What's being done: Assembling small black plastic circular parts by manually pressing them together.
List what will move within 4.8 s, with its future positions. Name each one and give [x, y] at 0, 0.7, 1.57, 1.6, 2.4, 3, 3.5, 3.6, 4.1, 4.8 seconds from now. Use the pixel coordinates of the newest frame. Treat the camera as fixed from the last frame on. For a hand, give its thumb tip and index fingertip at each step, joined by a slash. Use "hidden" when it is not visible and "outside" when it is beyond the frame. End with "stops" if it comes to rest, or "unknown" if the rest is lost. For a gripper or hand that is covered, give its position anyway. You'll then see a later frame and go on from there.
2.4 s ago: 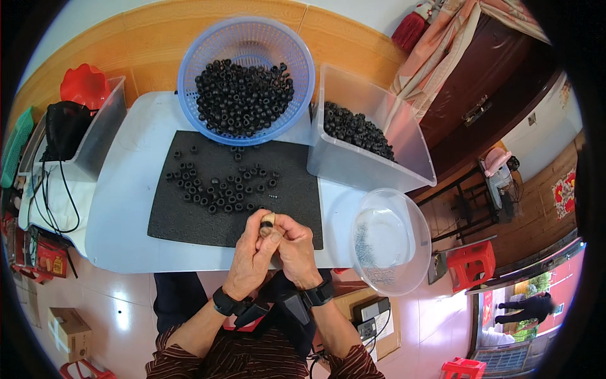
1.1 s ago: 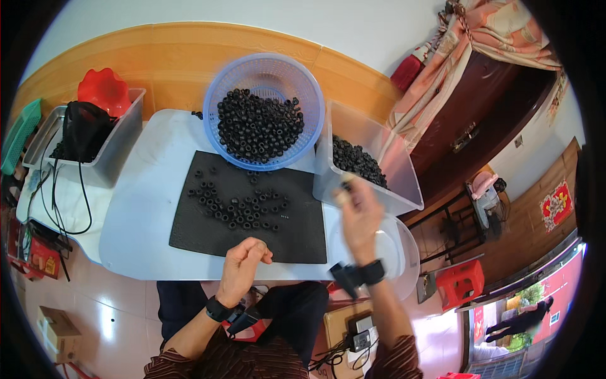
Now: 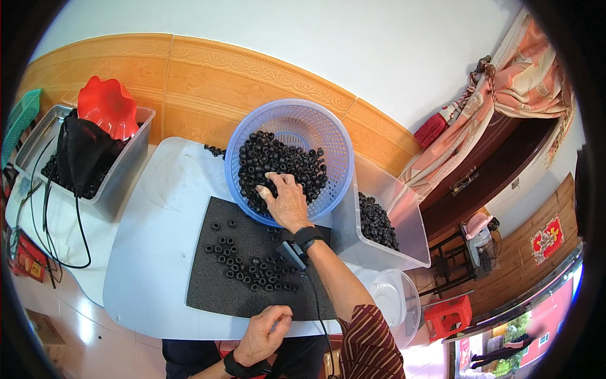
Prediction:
right hand: [259, 191]/[268, 176] [259, 218]/[264, 209] [261, 202]/[267, 193] [261, 202]/[267, 196] [253, 260]/[251, 247] [309, 243]/[309, 227] [296, 250]/[295, 240] [293, 251]/[292, 237] [266, 254]/[261, 238] [291, 236]/[285, 232]

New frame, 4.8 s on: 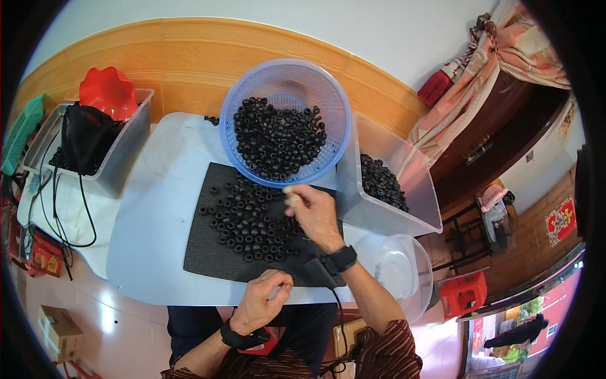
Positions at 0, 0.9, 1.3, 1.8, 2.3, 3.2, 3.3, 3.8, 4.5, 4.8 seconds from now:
small black round plastic part: hidden hidden hidden hidden [277, 265] [277, 263] [278, 264] [279, 268] [287, 267] [290, 262]
left hand: [288, 288]/[289, 286] [287, 291]/[288, 287] [285, 290]/[288, 287] [272, 269]/[278, 262] [272, 267]/[277, 260] [270, 266]/[279, 257] [270, 266]/[279, 257] [274, 269]/[283, 261] [282, 265]/[286, 262] [289, 267]/[292, 263]
right hand: [291, 197]/[286, 192] [299, 219]/[294, 212] [288, 223]/[283, 213] [290, 249]/[284, 233] [317, 240]/[316, 232] [286, 264]/[285, 257] [288, 264]/[285, 257] [302, 261]/[297, 251] [301, 265]/[297, 257] [296, 263]/[293, 255]

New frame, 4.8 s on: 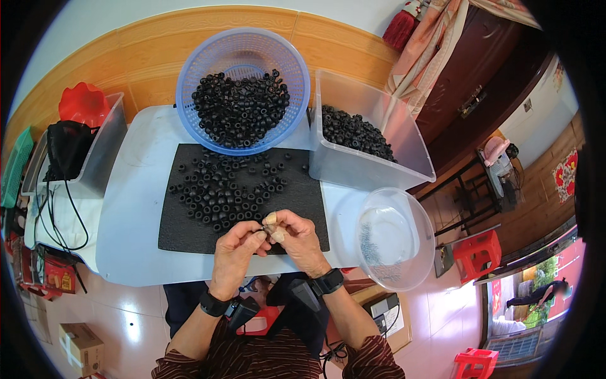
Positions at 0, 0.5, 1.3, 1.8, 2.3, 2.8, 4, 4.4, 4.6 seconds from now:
small black round plastic part: [263, 230] [261, 234] [253, 234] [249, 235] [244, 232] [252, 235] [254, 231] stops
left hand: [262, 235]/[265, 231] [263, 240]/[266, 230] [253, 239]/[256, 234] [250, 241]/[252, 234] [243, 237]/[248, 232] [248, 239]/[254, 232] [252, 236]/[257, 232] [247, 233]/[254, 229] [249, 230]/[258, 227]
right hand: [270, 230]/[265, 223] [271, 233]/[262, 221] [252, 182]/[251, 177] [245, 180]/[245, 176] [270, 222]/[263, 214] [259, 227]/[253, 220] [260, 232]/[253, 222] [259, 238]/[249, 217] [257, 240]/[251, 215]

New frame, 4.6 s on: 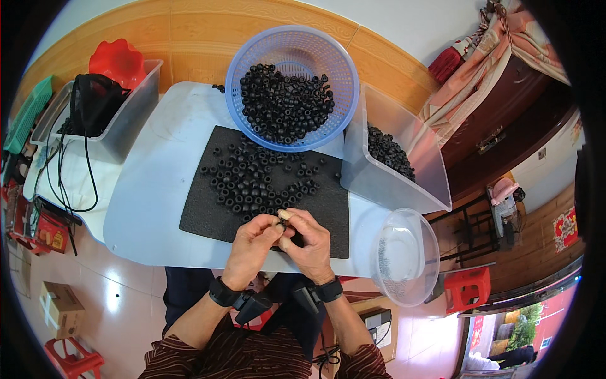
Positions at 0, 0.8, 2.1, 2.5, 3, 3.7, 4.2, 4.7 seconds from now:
small black round plastic part: [283, 224] [279, 224] [299, 221] [297, 220] [289, 221] hidden hidden hidden
left hand: [277, 226]/[286, 225] [275, 224]/[283, 221] [307, 230]/[301, 209] [297, 231]/[294, 212] [280, 215]/[285, 232] [278, 232]/[284, 238] [277, 235]/[284, 241] [272, 225]/[280, 221]
right hand: [281, 237]/[282, 211] [279, 231]/[281, 212] [299, 223]/[293, 210] [294, 225]/[298, 207] [286, 229]/[289, 209] [402, 151]/[410, 136] [294, 192]/[288, 183] [281, 229]/[282, 208]

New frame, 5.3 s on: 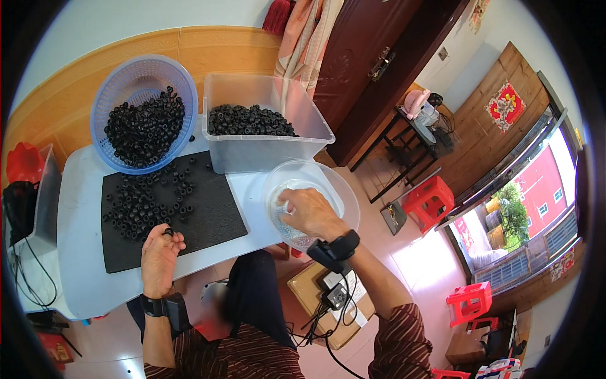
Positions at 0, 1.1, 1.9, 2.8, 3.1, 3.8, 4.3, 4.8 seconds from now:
small black round plastic part: [169, 232] [175, 231] [168, 239] [170, 239] [175, 240] stops
pinch of tiny metal springs: hidden [292, 191] [193, 208] stops
left hand: [166, 236]/[169, 228] [173, 236]/[175, 229] [167, 243]/[170, 237] [170, 244]/[171, 235] [176, 245]/[175, 233] [178, 246]/[179, 236] stops
right hand: [282, 219]/[279, 202] [295, 196]/[292, 190] [219, 196]/[218, 192] [218, 227]/[213, 221] [207, 223]/[200, 213] [182, 236]/[176, 228] [180, 229]/[183, 226] [184, 193]/[180, 187]

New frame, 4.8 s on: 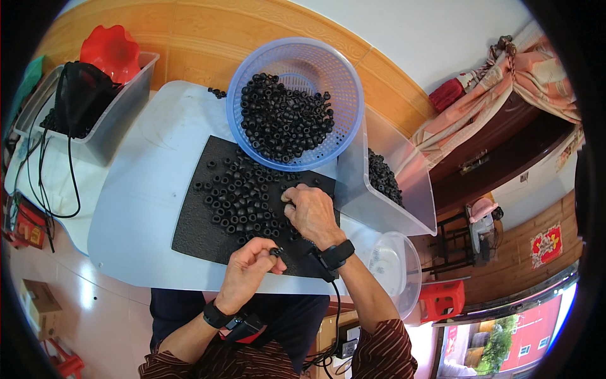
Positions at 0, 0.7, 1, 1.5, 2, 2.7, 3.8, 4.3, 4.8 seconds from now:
right hand: [291, 205]/[289, 197] [279, 241]/[275, 234] [285, 234]/[280, 230] [279, 241]/[272, 237] [286, 242]/[283, 234] [285, 249]/[278, 241] [280, 247]/[276, 240] [280, 253]/[277, 240] [271, 259]/[280, 238]

